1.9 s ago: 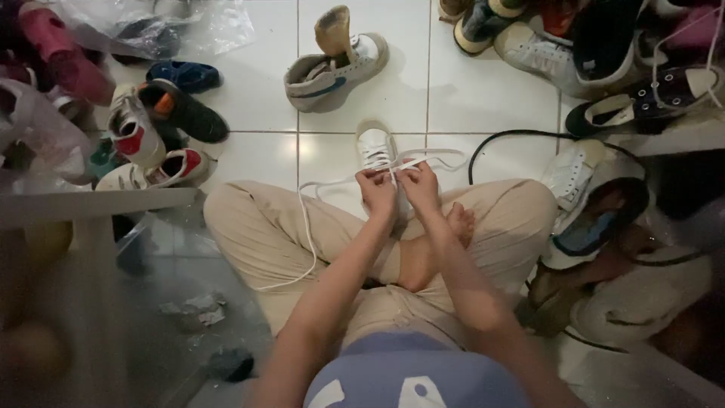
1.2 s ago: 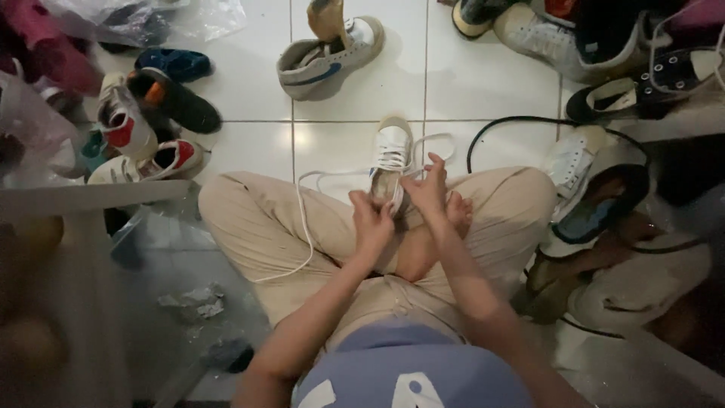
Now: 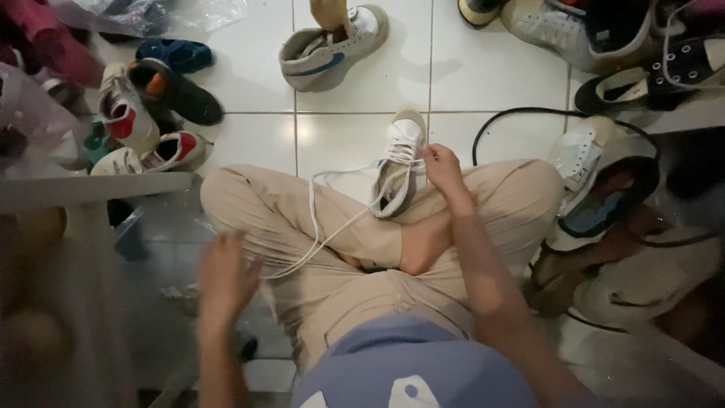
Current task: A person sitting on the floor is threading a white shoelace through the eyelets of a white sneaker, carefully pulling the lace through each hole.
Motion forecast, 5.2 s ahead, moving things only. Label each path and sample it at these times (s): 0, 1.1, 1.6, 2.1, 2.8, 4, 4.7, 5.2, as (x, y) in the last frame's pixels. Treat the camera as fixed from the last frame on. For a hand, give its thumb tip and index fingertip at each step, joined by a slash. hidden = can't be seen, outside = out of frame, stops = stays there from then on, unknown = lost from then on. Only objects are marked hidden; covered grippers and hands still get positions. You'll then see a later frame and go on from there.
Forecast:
white sneaker with blue swoosh: (398, 162) (397, 157) (398, 160) (400, 159) (411, 142) (416, 127) (420, 123) (393, 169)
white shoelace: (399, 168) (404, 164) (405, 164) (406, 161) (401, 151) (378, 116) (426, 136) (425, 148)
left hand: (259, 258)/(246, 233) (401, 185)/(395, 180) (398, 205)/(394, 203) (398, 215)/(394, 211) (375, 155)/(374, 162) (325, 112)/(337, 104) (417, 156)/(409, 156) (360, 161)/(367, 161)
right hand: (424, 147)/(422, 149) (405, 142)/(410, 158) (410, 146)/(411, 153) (418, 144)/(418, 147) (427, 169)/(433, 139) (415, 247)/(425, 266) (471, 155)/(466, 146) (583, 95)/(592, 86)

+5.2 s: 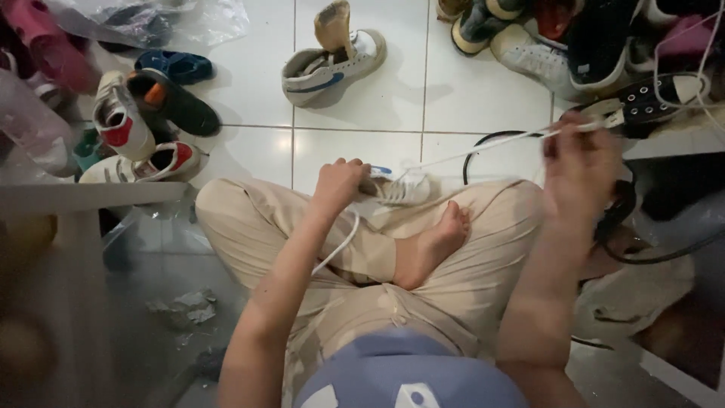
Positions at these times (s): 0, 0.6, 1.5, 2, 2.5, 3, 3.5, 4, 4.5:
white sneaker with blue swoosh: (391, 187) (385, 190) (379, 191) (379, 196) (377, 195) (379, 197) (370, 199) (370, 201) (364, 203)
white shoelace: (419, 168) (396, 179) (385, 184) (383, 179) (387, 176) (387, 179) (373, 202) (375, 214) (370, 212)
left hand: (354, 178)/(360, 177) (383, 193)/(377, 176) (373, 193)/(372, 178) (380, 202)/(375, 176) (381, 191)/(370, 162) (382, 199)/(373, 163) (361, 217)/(362, 187) (368, 281)/(378, 252) (383, 280)/(394, 249)
right hand: (564, 125)/(572, 117) (414, 161)/(420, 152) (386, 175)/(385, 172) (381, 180)/(381, 174) (383, 181)/(382, 180) (387, 187)/(391, 166) (385, 189)/(399, 168) (384, 190)/(400, 169) (386, 213)/(384, 184)

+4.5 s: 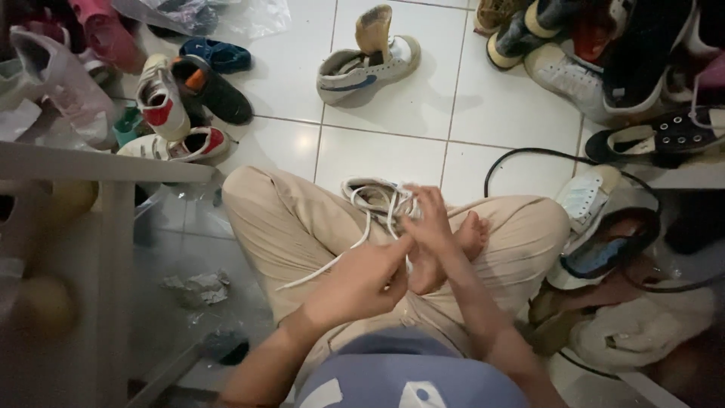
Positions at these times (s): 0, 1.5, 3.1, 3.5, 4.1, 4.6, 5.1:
white sneaker with blue swoosh: (391, 202) (392, 163) (388, 164) (402, 165) (405, 172) (411, 172) (411, 175)
white shoelace: (393, 212) (392, 194) hidden hidden (425, 195) (417, 176) (421, 180)
left hand: (400, 280)/(413, 251) (370, 185)/(367, 171) (367, 174)/(364, 163) (377, 178)/(378, 169) (382, 192)/(382, 181) (407, 191)/(402, 179) (406, 187)/(402, 184)
right hand: (403, 217)/(405, 188) (400, 275)/(404, 283) unknown

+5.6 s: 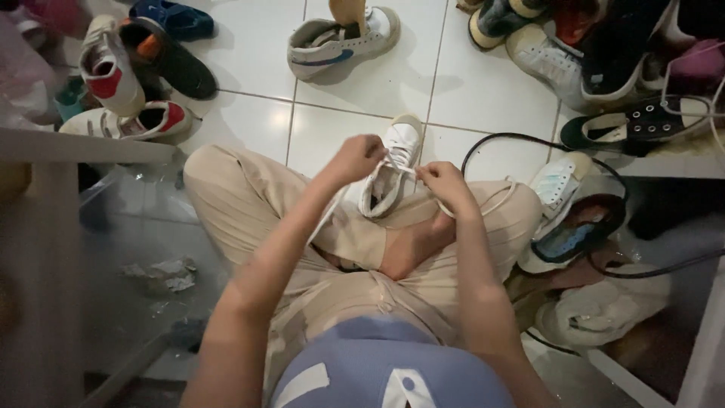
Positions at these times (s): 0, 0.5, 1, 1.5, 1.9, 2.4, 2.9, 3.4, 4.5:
white shoelace: (397, 165) (396, 169) (395, 164) (394, 166) (410, 174) (421, 180) (409, 175) stops
left hand: (379, 150)/(382, 154) (323, 167)/(325, 162) (383, 161)/(379, 159) (371, 164)/(368, 153) (404, 185)/(403, 171) (398, 199)/(400, 179) (397, 200)/(400, 175) stops
right hand: (422, 172)/(418, 177) (429, 187)/(433, 197) (405, 172)/(407, 179) (417, 184)/(416, 196) (475, 199)/(468, 214) (608, 257)/(586, 269) (454, 182)/(454, 171) (414, 178)/(434, 167) (410, 180)/(430, 169)

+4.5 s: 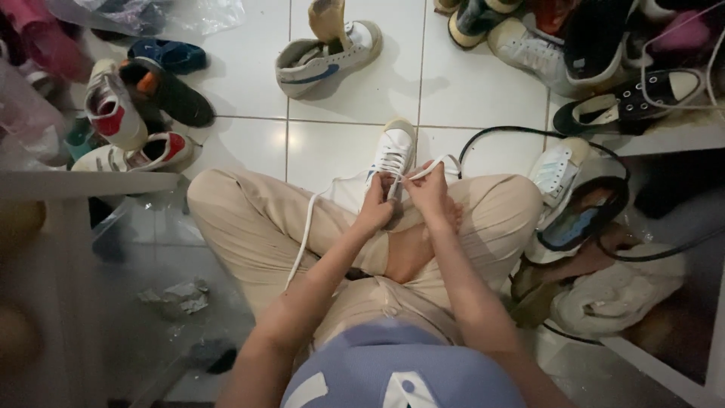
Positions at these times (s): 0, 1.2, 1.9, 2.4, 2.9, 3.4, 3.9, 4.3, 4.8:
white shoelace: (400, 178) (402, 178) (378, 196) (362, 203) (364, 206) (383, 180) (386, 175) stops
left hand: (394, 200)/(392, 174) (390, 189)/(394, 169) (348, 241)/(349, 232) (238, 291)/(223, 278) (210, 327)/(209, 312) (340, 198)/(339, 185) (382, 194)/(374, 193) (382, 204)/(377, 202) (379, 207)/(376, 205)
right hand: (405, 179)/(424, 166) (422, 167)/(424, 170) (387, 182)/(435, 159) (387, 180)/(431, 157) (386, 181)/(410, 161) (398, 170)/(399, 167) (387, 176)/(392, 170) (385, 175)/(393, 169) (390, 180)/(397, 177)

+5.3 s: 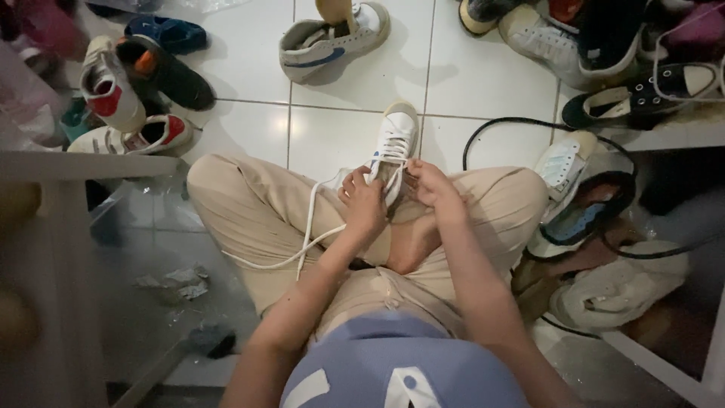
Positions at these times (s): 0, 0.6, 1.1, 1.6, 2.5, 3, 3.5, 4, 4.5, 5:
white shoelace: (395, 162) (401, 156) (402, 159) (394, 163) (386, 165) (385, 158) (384, 159) (387, 160) (362, 161) (349, 180)
left hand: (383, 195)/(382, 192) (391, 184)/(386, 183) (395, 185)/(388, 185) (383, 198)/(381, 199) (376, 161)/(376, 155) (372, 156)/(372, 163) (372, 156)/(371, 172) (377, 157)/(382, 166) (363, 142)/(368, 142) (337, 127)/(342, 126)
right hand: (404, 162)/(400, 160) (410, 147)/(408, 154) (413, 144)/(415, 150) (410, 141)/(406, 150) (391, 182)/(404, 171) (407, 172)/(409, 163) (409, 170)/(409, 162) (406, 169)/(407, 156) (356, 200)/(348, 218) (380, 290)/(388, 307)

